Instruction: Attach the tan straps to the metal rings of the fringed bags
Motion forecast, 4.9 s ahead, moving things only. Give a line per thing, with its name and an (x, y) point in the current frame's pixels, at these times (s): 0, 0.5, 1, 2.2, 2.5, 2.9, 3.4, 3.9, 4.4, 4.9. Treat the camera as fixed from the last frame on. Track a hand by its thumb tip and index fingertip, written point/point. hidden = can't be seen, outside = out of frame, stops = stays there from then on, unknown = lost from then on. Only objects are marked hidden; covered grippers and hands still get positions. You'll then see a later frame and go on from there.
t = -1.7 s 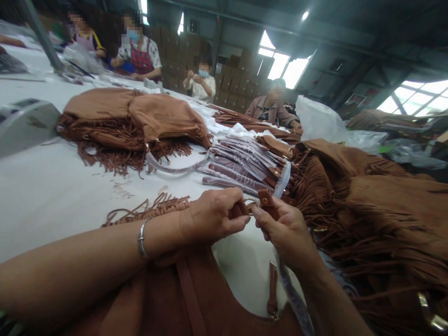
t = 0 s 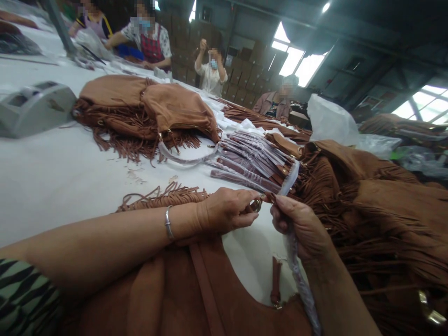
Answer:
left hand: (254, 214)/(258, 202) (252, 217)/(255, 208) (252, 220)/(255, 209) (250, 222)/(248, 212) (253, 226)/(252, 213) (251, 226)/(250, 214) (252, 224)/(248, 212) (250, 225)/(247, 212) (250, 228)/(248, 215) (248, 212)/(254, 191)
right hand: (272, 196)/(264, 200) (273, 196)/(260, 206) (263, 206)/(259, 201) (259, 211)/(254, 203) (264, 214)/(259, 204) (262, 212)/(256, 205) (270, 206)/(265, 201) (258, 209)/(254, 203) (261, 216)/(255, 209) (254, 211)/(248, 207)

